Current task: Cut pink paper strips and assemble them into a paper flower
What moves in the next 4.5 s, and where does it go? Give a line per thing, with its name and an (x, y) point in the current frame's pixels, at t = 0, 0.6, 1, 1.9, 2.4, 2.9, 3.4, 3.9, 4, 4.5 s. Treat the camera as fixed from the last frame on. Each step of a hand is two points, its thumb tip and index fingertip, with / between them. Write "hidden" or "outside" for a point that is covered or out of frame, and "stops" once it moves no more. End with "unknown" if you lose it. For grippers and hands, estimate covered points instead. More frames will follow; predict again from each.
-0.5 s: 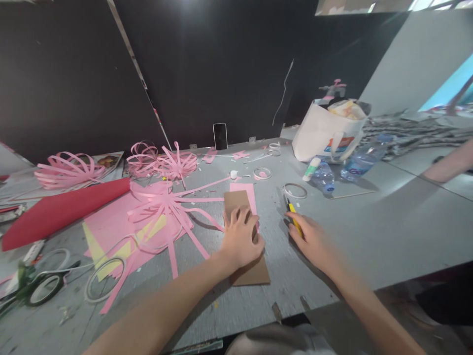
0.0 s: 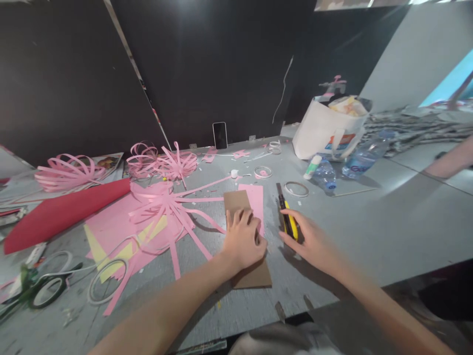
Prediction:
yellow and black utility knife: (288, 219) (258, 205) (256, 198) (265, 193) (261, 197) (258, 196) (260, 193) stops
brown cardboard rectangle: (245, 237) (242, 235) (242, 234) (244, 236) (243, 226) (249, 228) (251, 226) (249, 220) stops
narrow pink paper sheet: (256, 202) (247, 197) (246, 198) (249, 199) (249, 194) stops
left hand: (259, 237)/(261, 230) (255, 233)/(258, 227) (255, 232)/(258, 227) (253, 230)/(255, 219) (257, 231)/(258, 219) (254, 229)/(260, 215) (286, 276)/(277, 246) (273, 261)/(276, 245) (274, 261)/(277, 245) (267, 239)/(268, 218)
right hand: (282, 232)/(281, 214) (261, 216)/(255, 201) (260, 207)/(254, 196) (257, 203)/(258, 195) (254, 210)/(251, 200) (255, 208)/(252, 199) (258, 207)/(253, 197) stops

